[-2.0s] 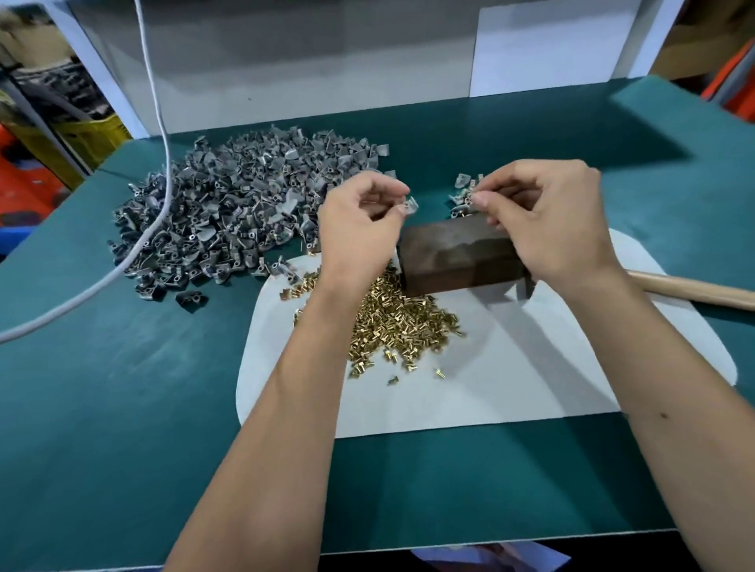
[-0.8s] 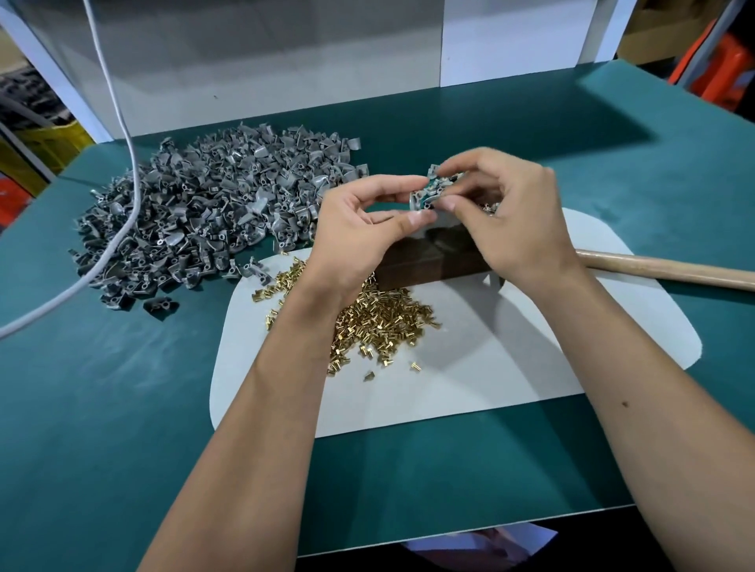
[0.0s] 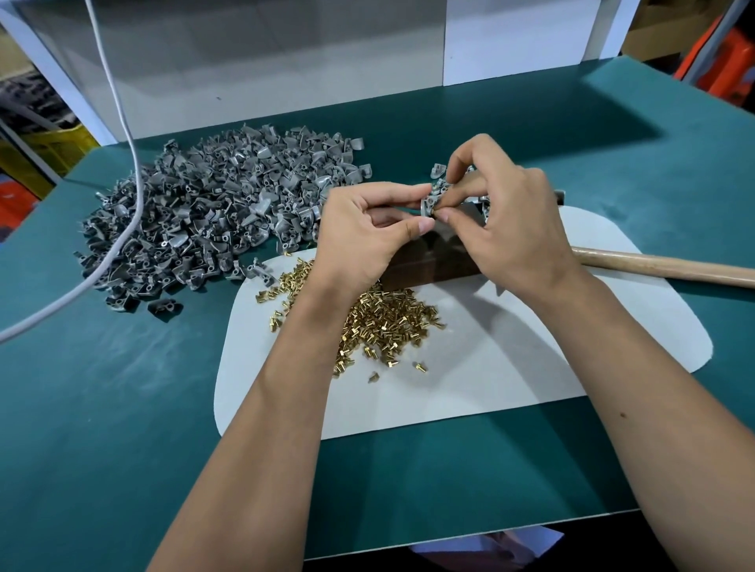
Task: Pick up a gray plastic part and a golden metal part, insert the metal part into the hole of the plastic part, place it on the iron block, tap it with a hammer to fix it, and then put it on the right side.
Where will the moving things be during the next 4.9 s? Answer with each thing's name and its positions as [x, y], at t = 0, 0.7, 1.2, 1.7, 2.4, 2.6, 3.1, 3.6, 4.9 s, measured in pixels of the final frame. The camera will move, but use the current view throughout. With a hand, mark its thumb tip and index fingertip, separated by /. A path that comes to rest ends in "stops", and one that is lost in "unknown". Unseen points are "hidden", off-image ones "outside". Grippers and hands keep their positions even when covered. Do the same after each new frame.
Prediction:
hammer with wooden handle: [637, 263] [637, 263] [637, 263] [637, 263] [637, 263] [637, 263] [637, 263] [637, 263] [449, 163]
small gray plastic part: [427, 206] [430, 214] [421, 205] [426, 197] [430, 208] [431, 206] [433, 206] [429, 203] [429, 229]
left hand: [428, 229]/[423, 192] [438, 239]/[432, 205] [428, 230]/[417, 192] [414, 190]/[422, 201] [430, 231]/[426, 211] [430, 229]/[426, 209] [432, 226]/[432, 207] [438, 223]/[437, 194] [417, 237]/[417, 233]
right hand: [442, 208]/[453, 177] [453, 219]/[450, 178] [442, 208]/[444, 182] [442, 195]/[440, 198] [448, 208]/[446, 211] [450, 207]/[444, 209] [449, 204]/[441, 204] [457, 186]/[448, 207] [449, 169]/[481, 205]

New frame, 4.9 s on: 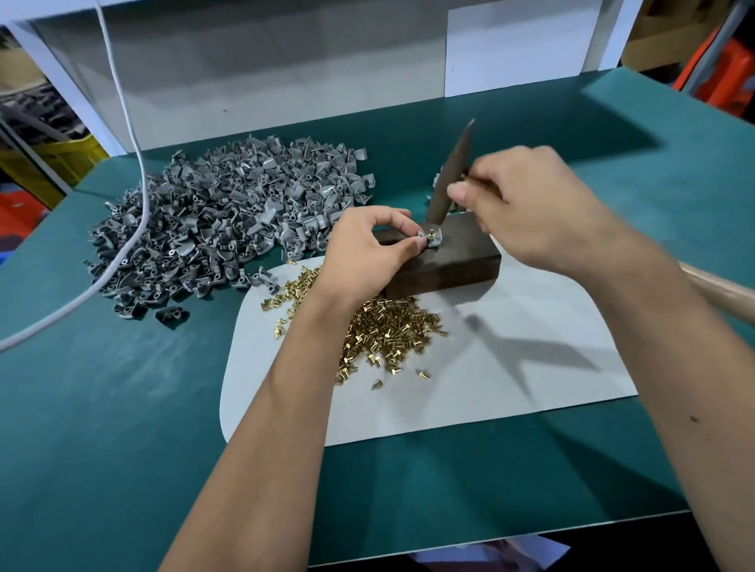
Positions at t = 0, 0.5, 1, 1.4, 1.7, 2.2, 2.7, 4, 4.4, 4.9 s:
hammer with wooden handle: [451, 177] [452, 173] [442, 178] [454, 144] [453, 149] [441, 189] [464, 174] [599, 271] stops
left hand: [420, 246]/[420, 242] [422, 244]/[420, 239] [423, 244]/[419, 240] [420, 244]/[420, 239] [421, 242]/[419, 238] [421, 244]/[418, 240] [421, 244]/[424, 238] [310, 232]/[304, 232] [279, 262]/[297, 231] [323, 231]/[304, 220]
right hand: [450, 181]/[482, 216] [450, 182]/[463, 197] [450, 180]/[468, 191] [450, 164]/[471, 181] [455, 164]/[473, 178] [444, 198]/[462, 216] [463, 188]/[481, 197] [476, 169]/[471, 152] [434, 306]/[445, 306] [424, 329]/[416, 332]

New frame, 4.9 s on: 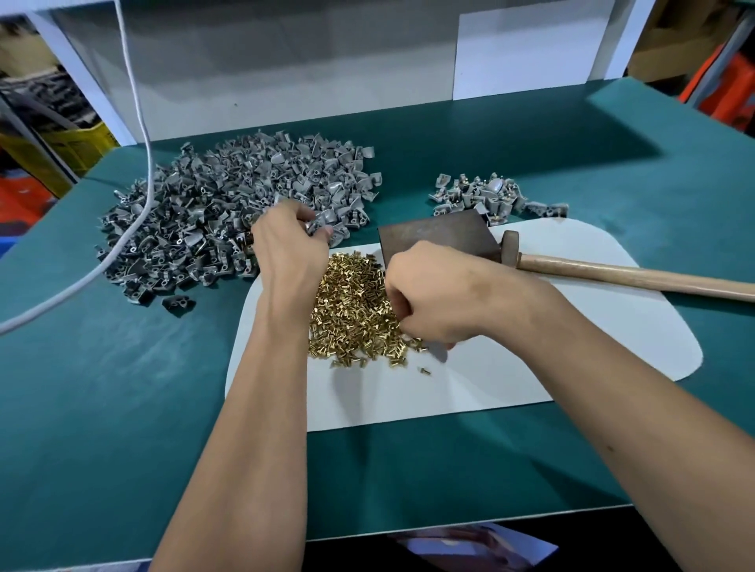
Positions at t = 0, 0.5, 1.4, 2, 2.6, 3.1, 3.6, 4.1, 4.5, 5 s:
small gray plastic part: [313, 226] [303, 195] [385, 202] [399, 210] [399, 215] [397, 202] [401, 203] [413, 195] [417, 199] [420, 200]
small golden metal rivet: hidden hidden [394, 213] [403, 211] [401, 209] [399, 207] [408, 202] [417, 197] [421, 203] [424, 201]
left hand: [330, 225]/[312, 213] [300, 193]/[294, 199] [374, 213]/[381, 194] [389, 219]/[395, 196] [391, 226]/[395, 204] [387, 211]/[394, 189] [385, 196]/[398, 194] [412, 215]/[407, 195] [412, 214]/[413, 197] [417, 215]/[416, 203]
right hand: [425, 322]/[417, 324] [368, 281]/[366, 281] [404, 211]/[419, 191] [407, 212]/[422, 192] [416, 220]/[419, 189] [408, 209]/[418, 189] [415, 194]/[410, 191] [424, 187]/[419, 189] [430, 191]/[424, 194] [433, 199]/[429, 203]

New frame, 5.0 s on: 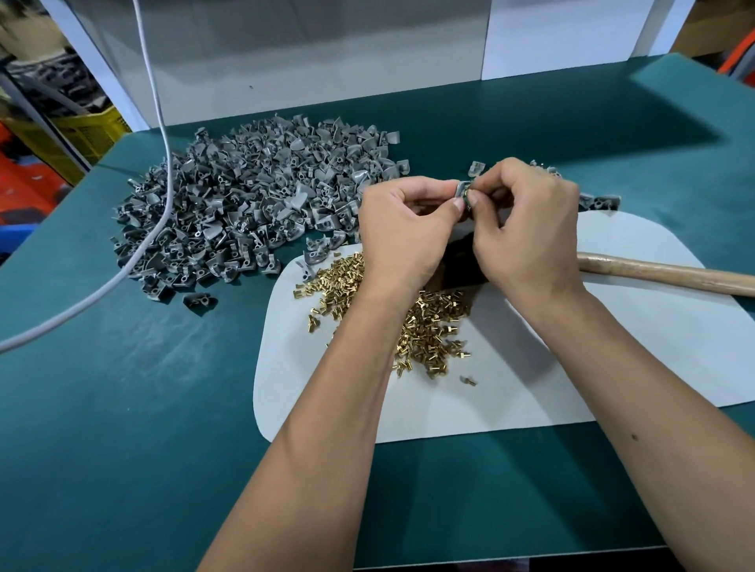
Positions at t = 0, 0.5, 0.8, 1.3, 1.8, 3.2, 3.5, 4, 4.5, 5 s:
hammer with wooden handle: [655, 272] [655, 272] [655, 272] [570, 261] [546, 154] [514, 179] [509, 180] [561, 98] [573, 188] [650, 281]
small gray plastic part: [462, 192] [466, 191] [470, 197] [475, 227] [477, 228] [474, 230] [477, 232] [476, 229] [474, 225] [469, 217]
small golden metal rivet: [468, 193] [472, 191] [475, 195] [475, 222] [477, 224] hidden hidden [476, 225] [474, 222] hidden
left hand: [457, 209]/[457, 195] [469, 213]/[469, 189] [474, 213]/[464, 183] [465, 232]/[469, 214] [465, 235]/[468, 230] [463, 236]/[464, 230] [464, 237]/[463, 231] [463, 235]/[464, 230] [460, 230]/[464, 228] [458, 225]/[465, 224]
right hand: [478, 192]/[473, 195] [491, 179]/[475, 186] [505, 192]/[485, 197] [577, 279]/[592, 269] [537, 170]/[547, 213] [502, 188]/[534, 220] [496, 188]/[529, 218] [523, 131]/[554, 166] [556, 204]/[577, 213] [572, 229]/[562, 224]

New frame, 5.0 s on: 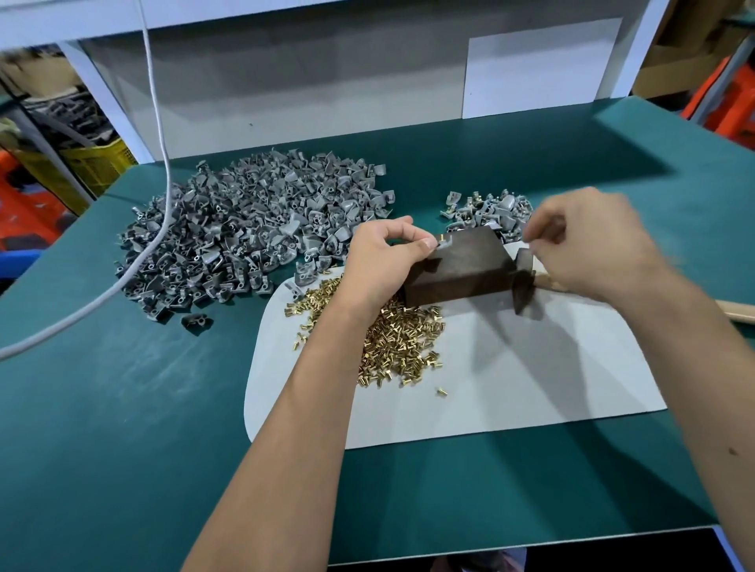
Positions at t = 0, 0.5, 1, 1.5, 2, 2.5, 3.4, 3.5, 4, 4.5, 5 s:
small gray plastic part: hidden hidden hidden [296, 241] [292, 226] [340, 214] [431, 217] [438, 219] [445, 223] [451, 223] [458, 228]
left hand: [434, 248]/[439, 247] [413, 221]/[419, 234] [317, 264]/[329, 253] [295, 241]/[292, 234] [300, 229]/[286, 227] [356, 215]/[340, 207] [429, 235]/[428, 210] [435, 237]/[433, 218] [439, 237]/[438, 225] [446, 240]/[447, 226] [447, 244]/[447, 231]
right hand: [535, 251]/[525, 247] [438, 219]/[448, 220] [430, 206]/[421, 202] [345, 330]/[346, 321] [341, 290]/[328, 302] [371, 251]/[377, 255] [455, 225]/[452, 220] [456, 224]/[451, 217] [461, 222]/[462, 213] [466, 219]/[468, 209] [481, 233]/[476, 231]

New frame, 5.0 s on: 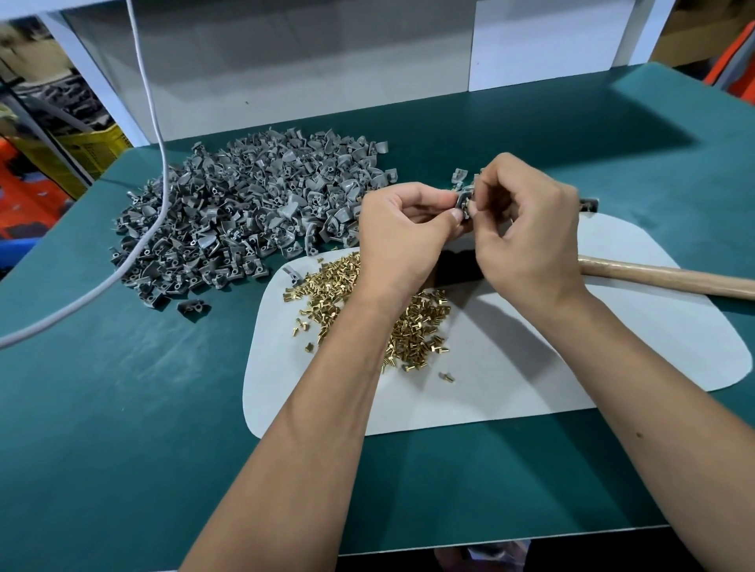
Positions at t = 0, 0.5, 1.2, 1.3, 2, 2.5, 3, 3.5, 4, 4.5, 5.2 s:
hammer with wooden handle: [646, 275] [646, 275] [646, 275] [646, 275] [646, 275] [646, 275] [646, 275] [646, 275] [537, 259] [550, 171] [489, 136]
small gray plastic part: [464, 205] [461, 203] [452, 198] [451, 198] [450, 199] [449, 207] [451, 211] [466, 216] [460, 235] stops
small golden metal rivet: hidden hidden hidden hidden hidden [456, 215] [458, 220] [459, 226] stops
left hand: [452, 224]/[452, 209] [460, 230]/[455, 194] [446, 198]/[452, 205] [436, 190]/[448, 213] [443, 221]/[441, 188] [446, 231]/[445, 199] [449, 238]/[444, 205] [456, 224]/[455, 218] [444, 235]/[446, 236] [452, 241]/[452, 239] [453, 245]/[446, 243]
right hand: [488, 211]/[483, 208] [475, 201]/[493, 180] [469, 192]/[462, 193] [467, 195]/[463, 196] [468, 199]/[463, 200] [468, 210]/[467, 213] [464, 211]/[459, 214] [477, 215]/[467, 214] [550, 260]/[562, 269] [547, 190]/[556, 196] [486, 156]/[516, 186]

